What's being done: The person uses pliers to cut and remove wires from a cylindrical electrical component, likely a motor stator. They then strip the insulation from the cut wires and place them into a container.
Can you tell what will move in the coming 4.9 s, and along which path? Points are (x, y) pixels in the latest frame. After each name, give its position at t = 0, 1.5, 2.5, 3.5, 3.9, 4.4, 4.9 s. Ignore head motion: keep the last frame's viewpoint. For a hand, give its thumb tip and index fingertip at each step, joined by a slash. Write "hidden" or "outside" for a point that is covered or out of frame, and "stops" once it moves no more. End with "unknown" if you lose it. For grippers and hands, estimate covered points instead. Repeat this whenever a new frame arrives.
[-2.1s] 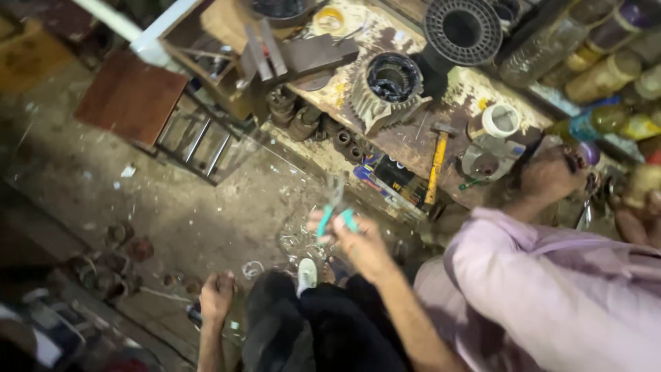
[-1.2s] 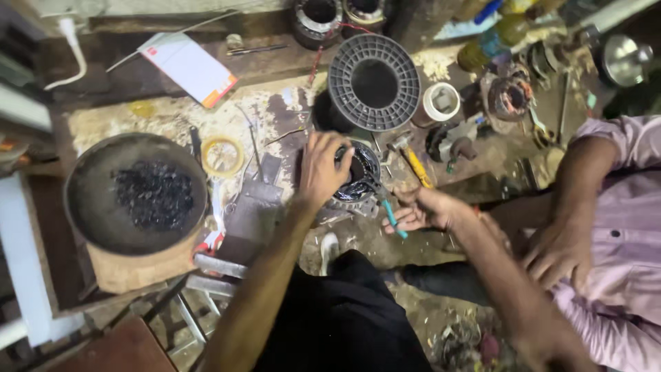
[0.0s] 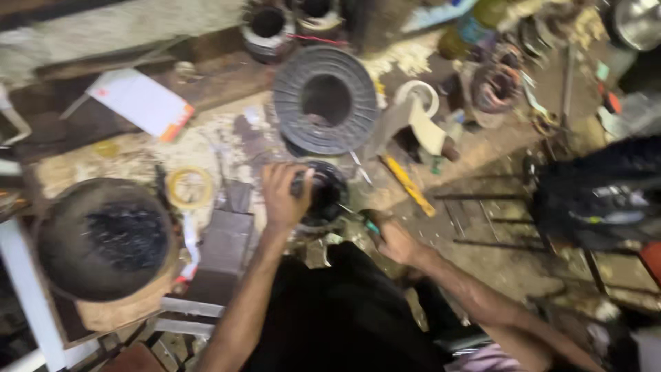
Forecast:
teal-handled pliers: (365, 220) (368, 200) (368, 203) (373, 212) (358, 218) (356, 206) (332, 194)
finned motor stator housing: (318, 194) (324, 183) (322, 186) (317, 190) (307, 192) (303, 192) (311, 187)
left hand: (311, 172)/(306, 168) (358, 209)/(348, 198) (359, 212)/(344, 213) (347, 221)/(338, 211) (332, 222)/(324, 217) (333, 229)/(323, 212) (328, 208)/(326, 196)
right hand: (372, 231)/(363, 216) (376, 206)/(374, 190) (373, 213)/(368, 200) (381, 216)/(382, 205) (363, 213)/(360, 226) (360, 213)/(360, 197) (349, 208)/(348, 183)

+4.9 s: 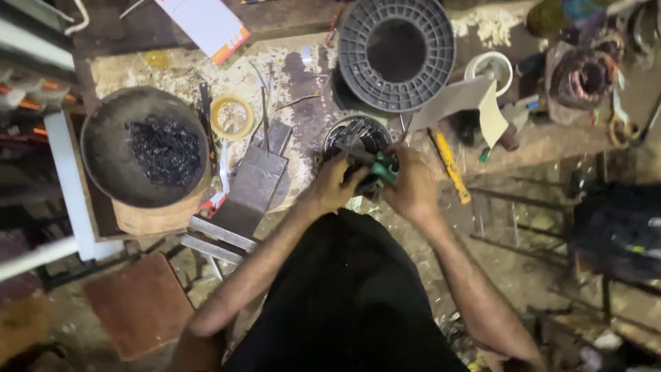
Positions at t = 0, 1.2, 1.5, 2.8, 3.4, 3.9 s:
teal-handled pliers: (375, 163) (317, 200) (316, 193) (320, 196) (315, 187) (318, 195)
left hand: (367, 176)/(369, 163) (336, 108)/(352, 132) (309, 132)/(344, 99) (301, 197)/(339, 110) (310, 140)/(306, 120) (340, 129)/(346, 137)
right hand: (388, 182)/(395, 157) (328, 201)/(302, 193) (331, 195)/(306, 190) (314, 190)/(304, 198) (305, 188)/(303, 188) (310, 194)/(295, 188)

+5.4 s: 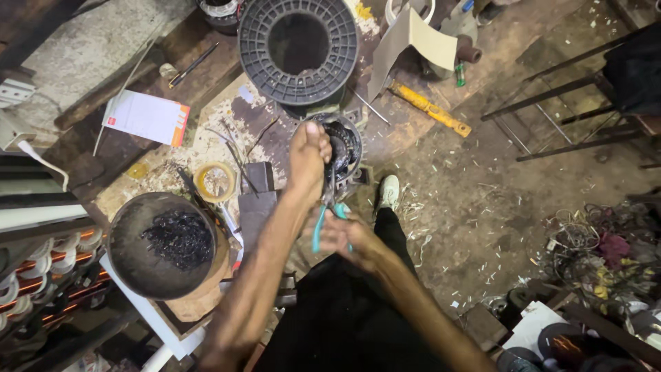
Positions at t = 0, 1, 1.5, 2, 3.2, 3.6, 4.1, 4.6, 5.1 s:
teal-handled pliers: (329, 210) (334, 193) (336, 182) (335, 179) (329, 187) (330, 184) (398, 164) (467, 125) (489, 105)
bundle of dark wire strands: hidden hidden hidden (324, 146) (295, 150) (286, 154) (328, 149) (401, 126) (453, 81)
left hand: (314, 124)/(324, 132) (301, 139)/(314, 147) (321, 99)/(332, 110) (304, 146)/(319, 147) (277, 155)/(290, 160) (266, 158)/(282, 156) (285, 124)/(283, 121) (368, 112)/(356, 104) (388, 66)/(407, 79)
right hand: (329, 208)/(316, 214) (329, 200)/(335, 197) (342, 172)/(318, 184) (326, 191)/(322, 203) (322, 198)/(326, 202) (335, 200)/(346, 185) (386, 166)/(375, 153) (456, 127)/(455, 124) (481, 113)/(463, 113)

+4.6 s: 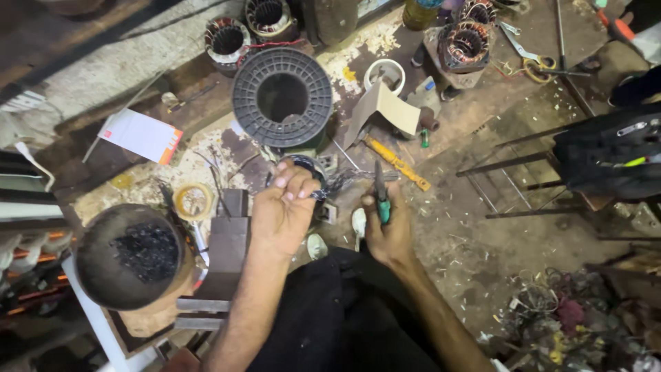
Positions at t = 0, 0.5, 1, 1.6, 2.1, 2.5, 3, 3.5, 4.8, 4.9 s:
teal-handled pliers: (381, 196) (403, 182) (395, 189) (394, 183) (402, 178) (395, 183) (390, 187) (392, 191) (356, 167) (356, 167)
bundle of dark wire strands: (316, 192) (356, 161) (365, 163) (341, 184) (345, 190) (339, 187) (343, 194) (345, 197) (336, 248) (329, 262)
left hand: (287, 177)/(278, 169) (300, 144)/(315, 157) (341, 177)/(346, 194) (296, 173)/(311, 191) (312, 179)/(322, 197) (307, 180)/(321, 194) (300, 176)/(304, 186) (302, 173)/(311, 187) (299, 230)/(301, 241) (296, 243)/(297, 253)
right hand: (370, 197)/(372, 194) (397, 186)/(388, 183) (391, 192)/(387, 197) (393, 189)/(390, 188) (402, 182)/(395, 187) (395, 185)/(392, 189) (392, 191)/(391, 163) (385, 195)/(387, 191) (339, 255)/(326, 243) (332, 268)/(323, 263)

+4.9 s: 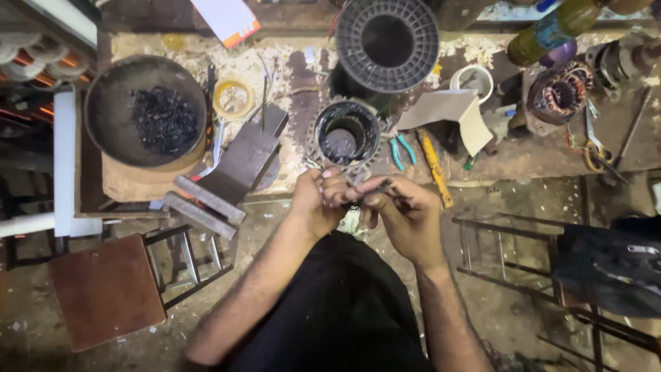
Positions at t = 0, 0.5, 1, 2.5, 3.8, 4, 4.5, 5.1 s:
bundle of dark wire strands: (356, 195) (369, 278) (372, 313) outside outside outside outside outside
left hand: (326, 167)/(324, 175) (279, 258)/(279, 250) (264, 284)/(262, 275) outside outside outside outside outside
right hand: (371, 195)/(365, 187) (407, 263)/(403, 258) (408, 305)/(403, 301) outside outside outside outside outside

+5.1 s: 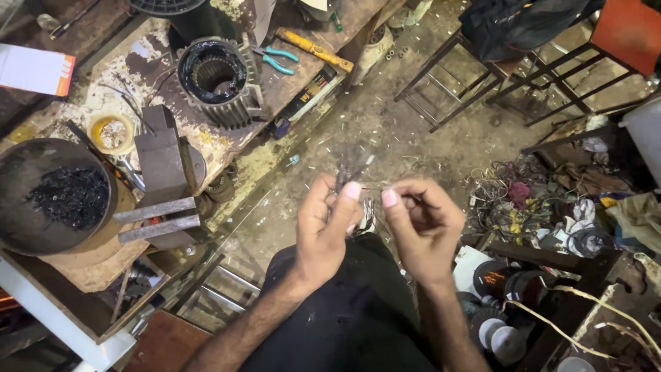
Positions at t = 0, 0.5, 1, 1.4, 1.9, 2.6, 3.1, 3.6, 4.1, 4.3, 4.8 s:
bundle of dark wire strands: (348, 178) (376, 184) (390, 173) (404, 171) (407, 169) (412, 170) (405, 171) (416, 168) (418, 171) (420, 173) (412, 178)
left hand: (354, 192)/(356, 194) (386, 199)/(381, 203) (399, 188)/(397, 193) (410, 187)/(409, 190) (411, 181)/(419, 183) (418, 185)/(422, 183) (416, 187)/(412, 186) (423, 187)/(417, 190) (421, 183)/(428, 185) (424, 187)/(426, 193) (418, 183)/(423, 187)
right hand: (391, 197)/(393, 190) (419, 198)/(417, 189) (419, 217)/(419, 208) (445, 168)/(442, 161) (430, 209)/(428, 207) (434, 206)/(434, 203) (438, 177)/(440, 170) (446, 178)/(448, 160) (438, 198)/(439, 195) (448, 174)/(449, 164) (446, 176)/(445, 170)

